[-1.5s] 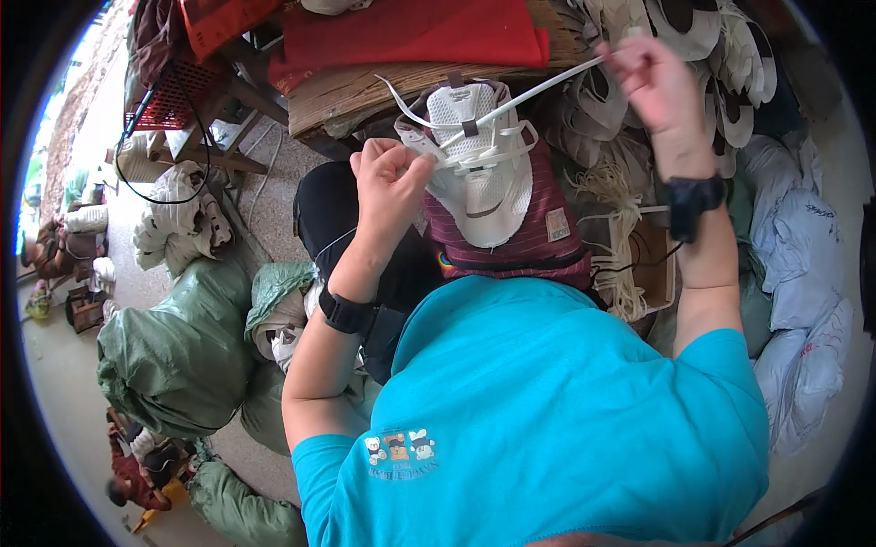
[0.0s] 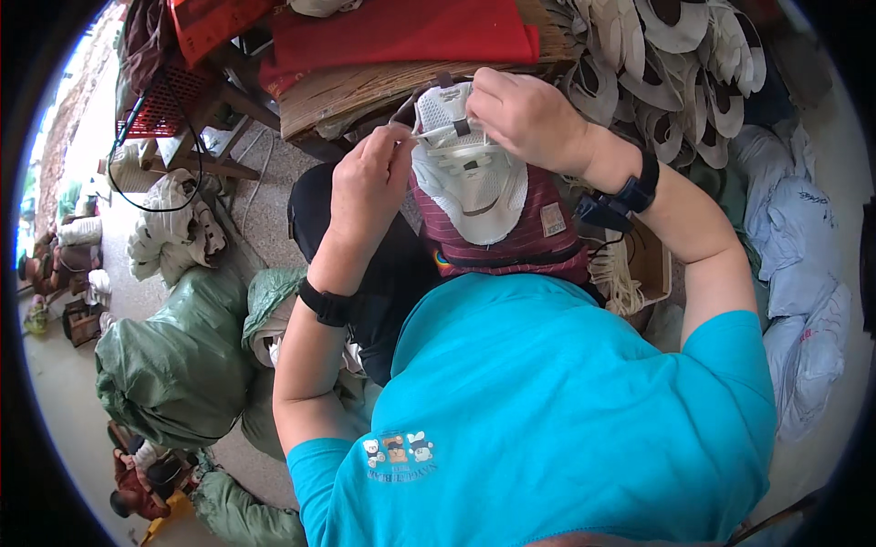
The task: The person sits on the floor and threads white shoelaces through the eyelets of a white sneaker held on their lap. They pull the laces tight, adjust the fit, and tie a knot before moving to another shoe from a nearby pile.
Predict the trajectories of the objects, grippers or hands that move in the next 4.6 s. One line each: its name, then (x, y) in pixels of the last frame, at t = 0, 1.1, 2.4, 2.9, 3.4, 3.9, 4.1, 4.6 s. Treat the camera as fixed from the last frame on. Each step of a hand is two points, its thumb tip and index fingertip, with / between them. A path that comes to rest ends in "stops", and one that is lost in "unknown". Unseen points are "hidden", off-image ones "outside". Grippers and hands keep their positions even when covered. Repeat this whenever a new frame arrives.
left hand: (406, 148)/(404, 135) (259, 194)/(257, 194) (417, 154)/(408, 154) (309, 140)/(315, 154) (210, 235)/(214, 220) (274, 184)/(271, 164) (339, 140)/(352, 127) (410, 152)/(425, 164)
right hand: (487, 123)/(484, 112) (478, 126)/(487, 115) (478, 136)/(481, 131) (510, 105)/(504, 105) (586, 79)/(576, 76) (625, 84)/(618, 76) (542, 96)/(527, 93) (501, 126)/(511, 126)

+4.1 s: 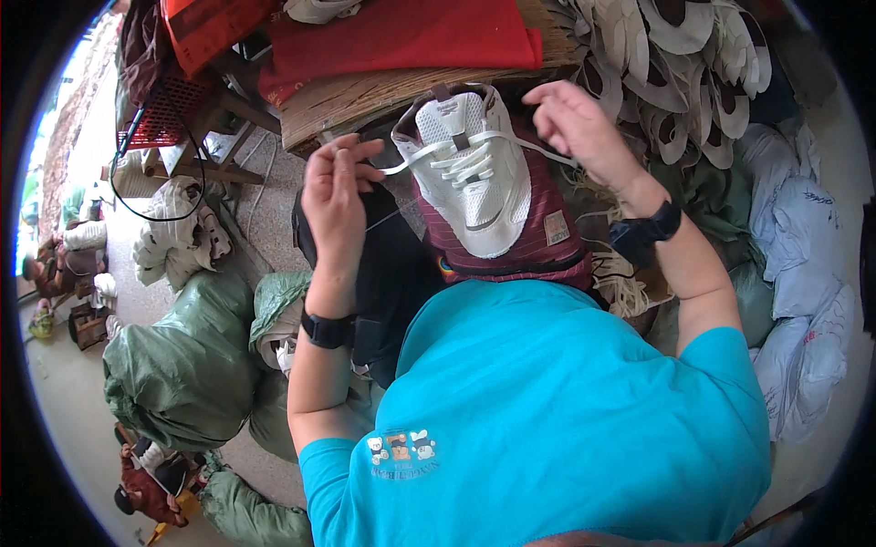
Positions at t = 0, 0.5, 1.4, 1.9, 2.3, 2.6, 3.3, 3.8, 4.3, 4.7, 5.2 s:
left hand: (342, 151)/(354, 137) (413, 161)/(428, 173) (411, 158)/(413, 135) (426, 146)/(421, 155) (396, 76)/(407, 87) (420, 86)/(432, 85) (304, 135)/(322, 137) (383, 147)/(398, 152) (402, 155)/(405, 167) (408, 142)/(390, 135) (420, 117)/(416, 124)
right hand: (546, 103)/(531, 99) (504, 134)/(515, 133) (505, 123)/(480, 103) (482, 131)/(500, 122) (451, 93)/(452, 107) (410, 96)/(397, 112) (537, 51)/(526, 43) (505, 113)/(503, 103) (504, 111)/(488, 93) (503, 109)/(487, 98) (465, 100)/(478, 101)

